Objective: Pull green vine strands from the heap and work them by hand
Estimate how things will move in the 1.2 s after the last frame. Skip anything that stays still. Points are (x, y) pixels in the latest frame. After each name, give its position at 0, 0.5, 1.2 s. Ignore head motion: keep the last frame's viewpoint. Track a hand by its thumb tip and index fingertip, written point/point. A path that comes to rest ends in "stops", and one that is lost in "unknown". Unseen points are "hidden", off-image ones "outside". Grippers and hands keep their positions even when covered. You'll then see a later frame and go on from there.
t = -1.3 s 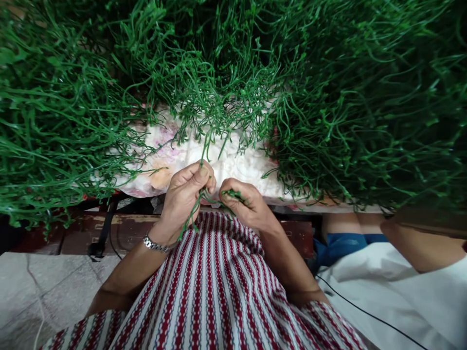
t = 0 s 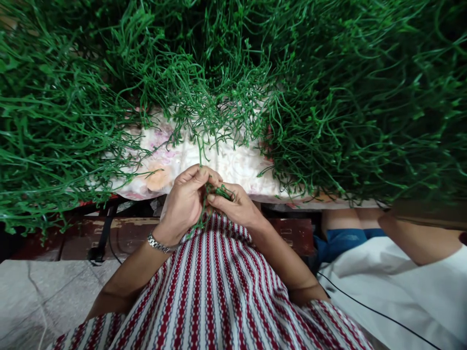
left hand: (212, 167)/(213, 181) (203, 162)/(199, 179) (203, 153)/(210, 168)
right hand: (206, 198)/(212, 206) (205, 210)/(213, 220) (210, 188)/(207, 188)

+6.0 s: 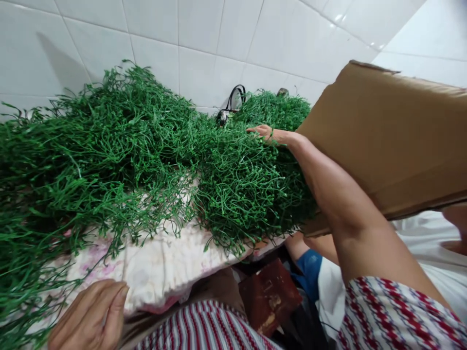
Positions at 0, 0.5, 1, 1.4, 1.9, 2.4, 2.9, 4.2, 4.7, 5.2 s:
small bunch of green vine strands: hidden hidden hidden hidden (121, 298) (115, 334) outside (143, 299) (147, 299) (152, 307)

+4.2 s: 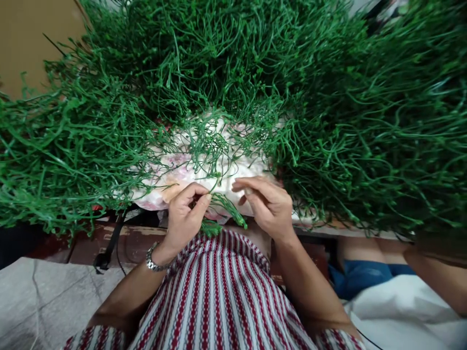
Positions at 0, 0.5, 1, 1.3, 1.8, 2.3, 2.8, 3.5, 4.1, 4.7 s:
small bunch of green vine strands: (219, 208) (222, 210) (223, 218) (223, 220) (212, 241) (221, 217) (213, 228) (212, 221) (213, 218) (216, 228)
left hand: (210, 195)/(210, 199) (219, 202)/(219, 200) (217, 210)/(220, 217) (218, 217)/(209, 228) (218, 235)/(210, 244) (216, 216)/(214, 224) (215, 224)/(210, 231) (220, 214)/(217, 217) (221, 204)/(216, 202) (216, 222)/(202, 228)
right hand: (245, 188)/(233, 178) (228, 210)/(225, 203) (224, 217)/(222, 217) (224, 224)/(227, 225) (232, 241)/(242, 246) (218, 226)/(224, 228) (228, 231)/(231, 238) (213, 228)/(218, 235) (218, 216)/(221, 225) (217, 232)/(229, 240)

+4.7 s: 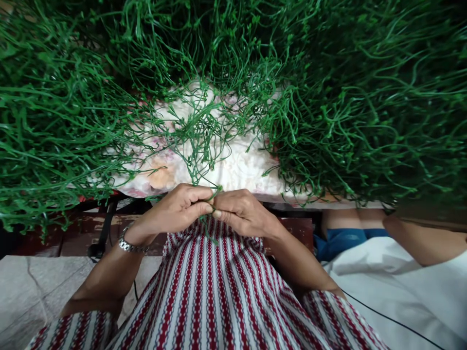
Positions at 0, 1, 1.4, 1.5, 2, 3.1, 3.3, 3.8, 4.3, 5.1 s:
small bunch of green vine strands: (212, 210) (210, 208) (208, 206) (210, 207) (207, 220) (207, 178) (211, 183) (212, 183) (215, 189) (219, 184)
left hand: (211, 204)/(197, 211) (212, 203)/(205, 211) (210, 202)/(202, 209) (210, 205)/(202, 213) (214, 214)/(204, 220) (208, 168)/(202, 173) (213, 169)/(208, 177) (216, 166)/(209, 173) (220, 169)/(215, 178) (220, 162)/(212, 166)
right hand: (213, 214)/(225, 221) (215, 206)/(219, 213) (211, 208)/(213, 211) (211, 212)/(215, 215) (217, 215)/(223, 221) (239, 199)/(232, 193) (211, 200)/(212, 180) (212, 191)/(215, 199) (215, 199)/(220, 212) (224, 187)/(226, 202)

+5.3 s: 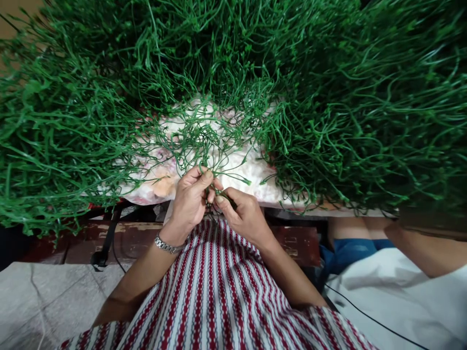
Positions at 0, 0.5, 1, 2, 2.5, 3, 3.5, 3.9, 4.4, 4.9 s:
small bunch of green vine strands: (217, 193) (214, 205) (212, 208) (217, 206) (218, 207) (226, 191) (262, 209) (225, 192) (208, 233) hidden
branching green vine sprig: hidden hidden hidden hidden hidden hidden hidden hidden (194, 156) (209, 160)
left hand: (217, 172)/(210, 176) (215, 177)/(209, 178) (213, 176)/(205, 179) (219, 177)/(213, 179) (219, 161)/(207, 167) (229, 183)/(225, 185) (206, 177)/(199, 177) (228, 188)/(220, 193) (215, 173)/(209, 180) (223, 177)/(219, 180)
right hand: (218, 198)/(221, 206) (221, 203)/(224, 216) (216, 219)/(224, 232) (219, 200)/(216, 193) (223, 223)/(228, 235) (227, 192)/(234, 197) (259, 217)/(277, 232) (228, 197)/(229, 196) (219, 218)/(233, 233) unknown

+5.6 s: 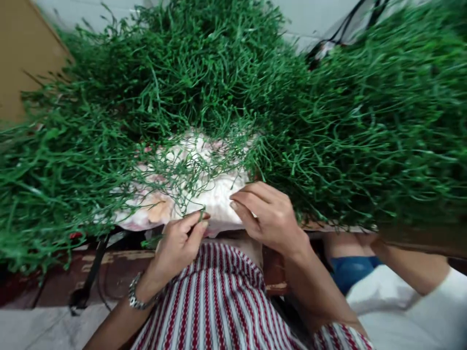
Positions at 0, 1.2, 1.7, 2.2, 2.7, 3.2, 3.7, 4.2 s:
branching green vine sprig: (194, 199) (183, 196) (191, 203) (200, 217) (194, 216) (196, 219) (199, 217) (203, 221)
left hand: (204, 223)/(209, 223) (187, 223)/(189, 223) (180, 184)/(178, 184) (198, 216)/(199, 206) (195, 211)/(193, 215) (198, 216)/(194, 218) (194, 220)/(196, 215) (199, 225)/(201, 222)
right hand: (238, 204)/(233, 201) (192, 180)/(185, 170) (200, 219)/(197, 212) (205, 213)/(202, 216) (199, 221)/(195, 214) (205, 220)/(204, 218) (198, 224)/(205, 219) (207, 225)/(210, 228)

